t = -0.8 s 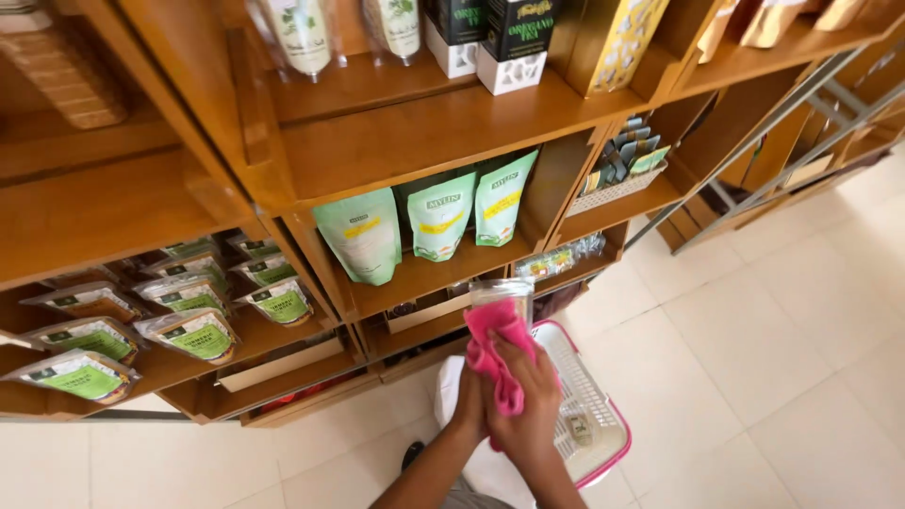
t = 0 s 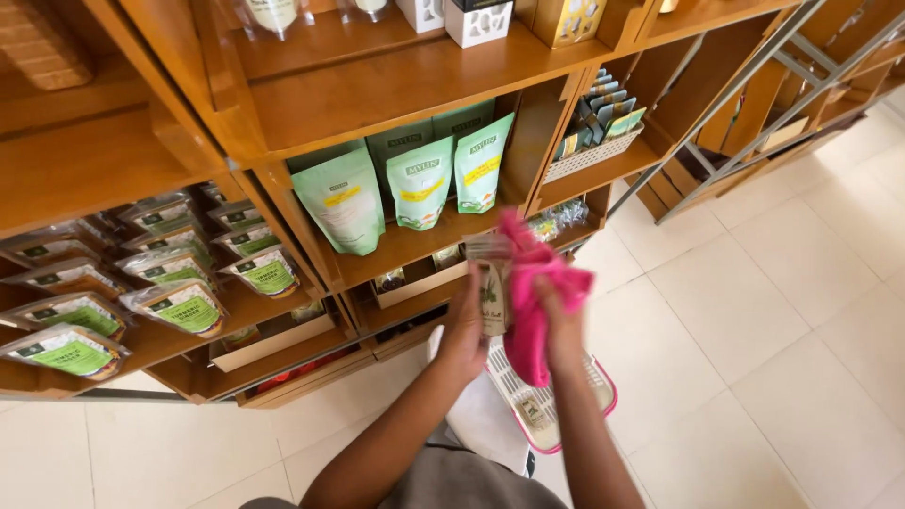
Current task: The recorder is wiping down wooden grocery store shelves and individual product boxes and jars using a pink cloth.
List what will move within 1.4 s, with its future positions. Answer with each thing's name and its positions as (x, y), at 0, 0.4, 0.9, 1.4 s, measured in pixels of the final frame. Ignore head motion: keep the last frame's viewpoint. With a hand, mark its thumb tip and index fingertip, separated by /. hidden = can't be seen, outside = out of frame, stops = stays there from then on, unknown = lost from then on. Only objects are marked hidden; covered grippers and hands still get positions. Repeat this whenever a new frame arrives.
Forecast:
pink cloth: (534, 297) (502, 301) (527, 282) (416, 56)
clear pouch of basil salt: (491, 290) (468, 290) (437, 143) outside
left hand: (469, 270)/(499, 271) (452, 264)/(489, 257) (416, 119)/(422, 128) outside
right hand: (543, 280)/(538, 270) (503, 284)/(499, 267) (511, 264)/(508, 207) (370, 12)/outside

